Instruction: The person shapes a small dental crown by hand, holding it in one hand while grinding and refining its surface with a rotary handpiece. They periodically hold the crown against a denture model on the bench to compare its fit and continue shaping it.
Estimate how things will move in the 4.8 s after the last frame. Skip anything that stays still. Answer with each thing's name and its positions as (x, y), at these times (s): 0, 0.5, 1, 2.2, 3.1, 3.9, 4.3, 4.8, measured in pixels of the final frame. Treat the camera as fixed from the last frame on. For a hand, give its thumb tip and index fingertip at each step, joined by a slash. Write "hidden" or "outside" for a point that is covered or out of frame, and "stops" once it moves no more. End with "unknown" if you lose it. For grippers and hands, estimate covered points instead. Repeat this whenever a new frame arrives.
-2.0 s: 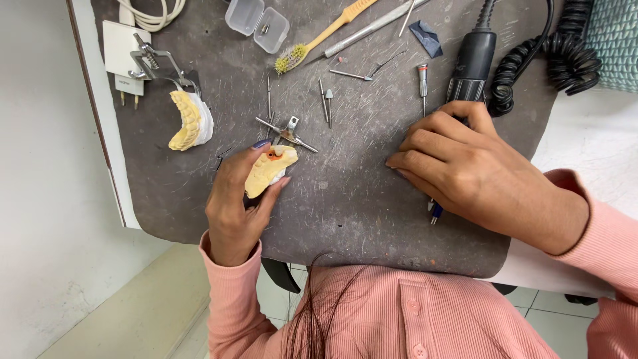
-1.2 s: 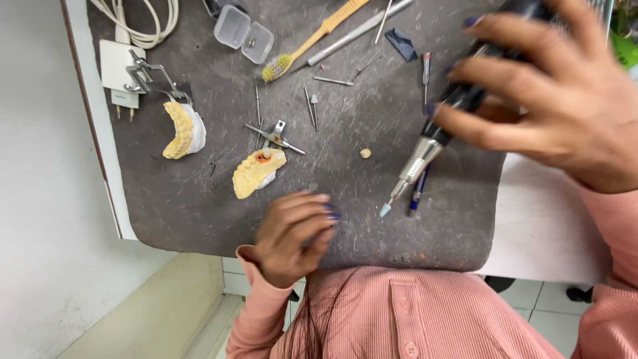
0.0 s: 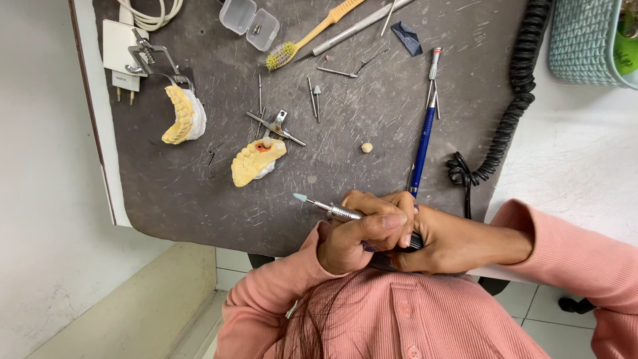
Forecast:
black rotary handpiece: (394, 231) (401, 225) (438, 189) (372, 183) (379, 185) (398, 203) (404, 206) (417, 214)
polishing bur with light blue tip: (307, 200) (221, 147) (388, 7) stops
thin metal grinding bur: (438, 104) (438, 104) (438, 104) hidden (371, 134) (366, 148) (368, 153) (346, 149)
left hand: (389, 218)/(368, 247) (257, 153)/(289, 158) (387, 217)/(403, 168) (386, 210)/(383, 203) (391, 217)/(393, 208) (401, 228)/(415, 214) (405, 233)/(409, 218) (408, 232)/(410, 217)
right hand: (391, 266)/(386, 259) (413, 267)/(426, 263) (428, 249)/(441, 242) (468, 82)/(441, 45) (367, 122)/(338, 102) (368, 146)/(348, 122) (372, 153)/(348, 124) (376, 166)/(355, 153)

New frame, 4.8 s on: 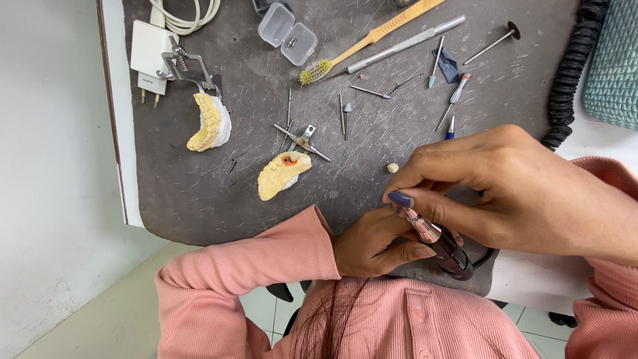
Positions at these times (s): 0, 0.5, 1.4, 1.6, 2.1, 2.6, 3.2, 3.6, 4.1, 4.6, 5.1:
black rotary handpiece: (445, 247) (434, 231) (454, 271) (518, 273) (534, 202) (518, 204) (520, 204) (510, 210) (494, 177) (486, 186) (484, 210)
small ivory dental crown: (393, 168) (393, 168) hidden hidden (383, 168) (376, 159) (380, 158) (381, 161) (364, 157) (358, 152) (350, 149)
thin metal grinding bur: (373, 178) (357, 173) (324, 173) (359, 151) (445, 95) (413, 125) (420, 125) (421, 133) (405, 98) (381, 137) (376, 168)
left hand: (428, 255)/(429, 240) (413, 248)/(425, 211) (412, 269)/(417, 224) (429, 246)/(422, 216) (385, 184)/(380, 168) (376, 170)/(366, 160) (373, 159)/(367, 146) (369, 169)/(367, 138) (343, 145)/(352, 134) (340, 139)/(340, 118) (332, 141)/(326, 118)
right hand: (414, 207)/(396, 193) (456, 274)/(458, 241) (415, 318)/(424, 225) (491, 279)/(515, 208) (483, 194)/(502, 159) (461, 177)/(486, 159) (466, 179)/(479, 156) (453, 190)/(474, 173) (438, 160)/(447, 122) (420, 180)/(436, 153) (404, 208)/(428, 182)

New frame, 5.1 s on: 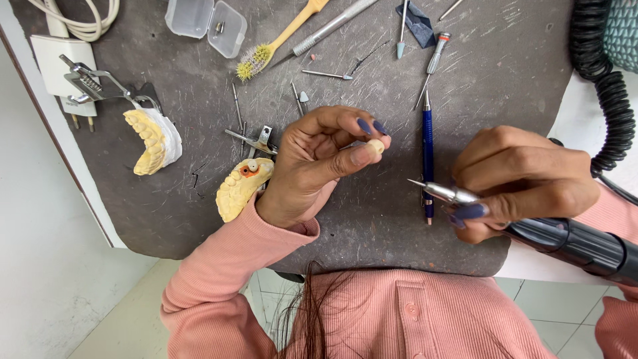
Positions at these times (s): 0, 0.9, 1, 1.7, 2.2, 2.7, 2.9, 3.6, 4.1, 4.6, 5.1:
black rotary handpiece: (538, 229) (527, 207) (526, 207) (527, 211) (522, 207) (518, 208) (516, 217) (509, 230) (503, 232) (494, 230) (474, 229)
small ivory dental crown: (376, 148) (375, 149) (373, 150) (372, 156) (374, 157) (373, 156) (373, 159) (373, 161) (370, 161) (357, 163) (356, 161)
thin metal grinding bur: (415, 182) (388, 156) (387, 156) (386, 158) (388, 159) (387, 158) (386, 161) (386, 165) (382, 165) (367, 170) (363, 167)
left hand: (365, 159)/(356, 138) (363, 158)/(346, 126) (361, 158)/(344, 124) (361, 163)/(343, 135) (363, 165)/(343, 139) (362, 161)/(344, 132) (363, 163)/(345, 134) (363, 165)/(345, 140) (362, 165)/(344, 141) (349, 166)/(344, 151) (349, 163)/(349, 154)
right hand: (449, 223)/(476, 202) (433, 195)/(451, 175) (429, 195)/(450, 174) (431, 184)/(452, 178) (431, 188)/(445, 172) (426, 187)/(445, 176) (425, 186)/(447, 185) (423, 210)/(439, 193) (415, 200)/(434, 194) (405, 206)/(421, 193) (396, 202)/(412, 190)

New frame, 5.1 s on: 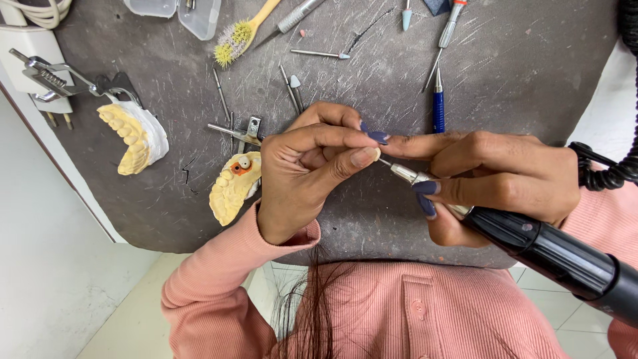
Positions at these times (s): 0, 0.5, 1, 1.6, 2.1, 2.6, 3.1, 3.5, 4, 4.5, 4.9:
black rotary handpiece: (518, 235) (517, 240) (524, 235) (545, 206) (543, 205) (537, 207) (542, 203) (547, 201) (553, 201) (559, 199) (594, 180)
small ivory dental crown: (375, 153) (376, 154) (376, 153) (376, 148) (382, 154) (384, 155) (387, 152) (389, 148) stops
thin metal grinding bur: (385, 163) (388, 159) (387, 167) (403, 161) (398, 162) (395, 161) (399, 154) (402, 151) (403, 155) (408, 152) (436, 129)
left hand: (367, 156)/(367, 145) (366, 157)/(368, 145) (364, 153)/(368, 144) (358, 151)/(364, 133) (366, 158)/(368, 147) (370, 159)/(373, 147) (373, 152)/(376, 142) stops
right hand: (422, 200)/(443, 189) (421, 201)/(440, 191) (419, 196)/(441, 186) (442, 181)/(465, 172) (446, 184)/(471, 176) (439, 178)/(463, 180) (439, 170)/(462, 171) (445, 175)/(470, 171) (449, 176)/(469, 173) (448, 174)/(473, 173) (490, 162)/(514, 141)

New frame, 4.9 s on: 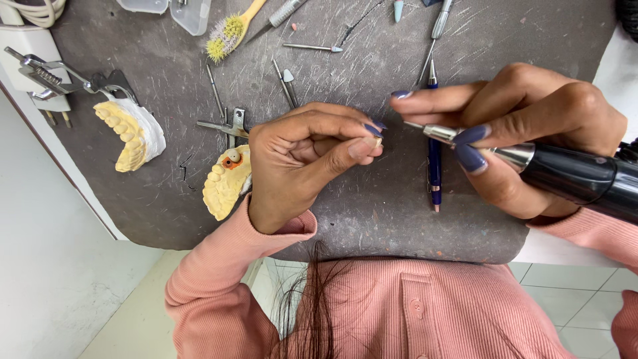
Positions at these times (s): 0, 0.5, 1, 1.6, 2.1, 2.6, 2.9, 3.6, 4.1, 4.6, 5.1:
black rotary handpiece: (553, 170) (527, 200) (514, 199) (494, 199) (487, 196) (493, 192) (496, 188) (511, 206) (501, 209) (494, 204) (497, 203)
small ivory dental crown: (377, 143) (366, 138) (359, 141) (355, 136) (357, 132) (358, 132) (357, 131) (356, 131) (360, 128) (363, 125) (365, 126)
thin metal grinding bur: (414, 125) (387, 150) (374, 149) (366, 145) (365, 139) (367, 138) (365, 144) (378, 145) (375, 137) (374, 132) (376, 131)
left hand: (361, 146)/(363, 137) (354, 145)/(335, 109) (346, 144)/(328, 125) (345, 138)/(314, 121) (346, 137)/(308, 132) (346, 135)/(308, 133) (347, 133)/(311, 130) (346, 137)/(345, 125) (348, 136)/(330, 120) (351, 134)/(330, 125) (353, 134)/(324, 136)
right hand: (463, 155)/(483, 135) (434, 169)/(446, 162) (424, 173)/(433, 162) (408, 165)/(414, 161) (399, 150)/(407, 151) (404, 155)/(412, 153) (413, 156)/(427, 152) (421, 181)/(435, 162) (412, 178)/(431, 157) (408, 164)/(422, 154) (410, 160)/(424, 150)

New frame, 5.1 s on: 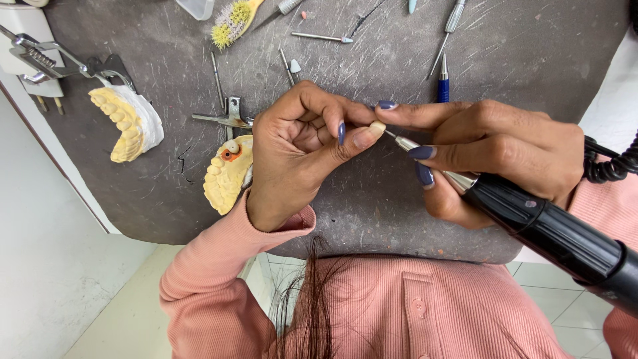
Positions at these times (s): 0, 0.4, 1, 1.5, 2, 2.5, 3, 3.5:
black rotary handpiece: (513, 209) (514, 213) (509, 219) (510, 221) (521, 213) (542, 206) (581, 195) (503, 70)
thin metal grinding bur: (390, 134) (389, 139) (391, 136) (393, 133) (394, 132) (403, 133) (443, 167) (473, 192)
left hand: (365, 135)/(336, 137) (365, 134)/(331, 138) (366, 131)/(330, 139) (367, 127)/(327, 139) (368, 127)/(323, 138) (370, 131)/(336, 126) (365, 129)/(341, 113) (125, 317)/(143, 260)
right hand: (423, 164)/(440, 155) (419, 167)/(438, 158) (418, 175)/(434, 160) (419, 178)/(434, 160) (422, 174)/(437, 157) (444, 167)/(469, 152) (482, 163)/(502, 136) (458, 117)/(515, 98)

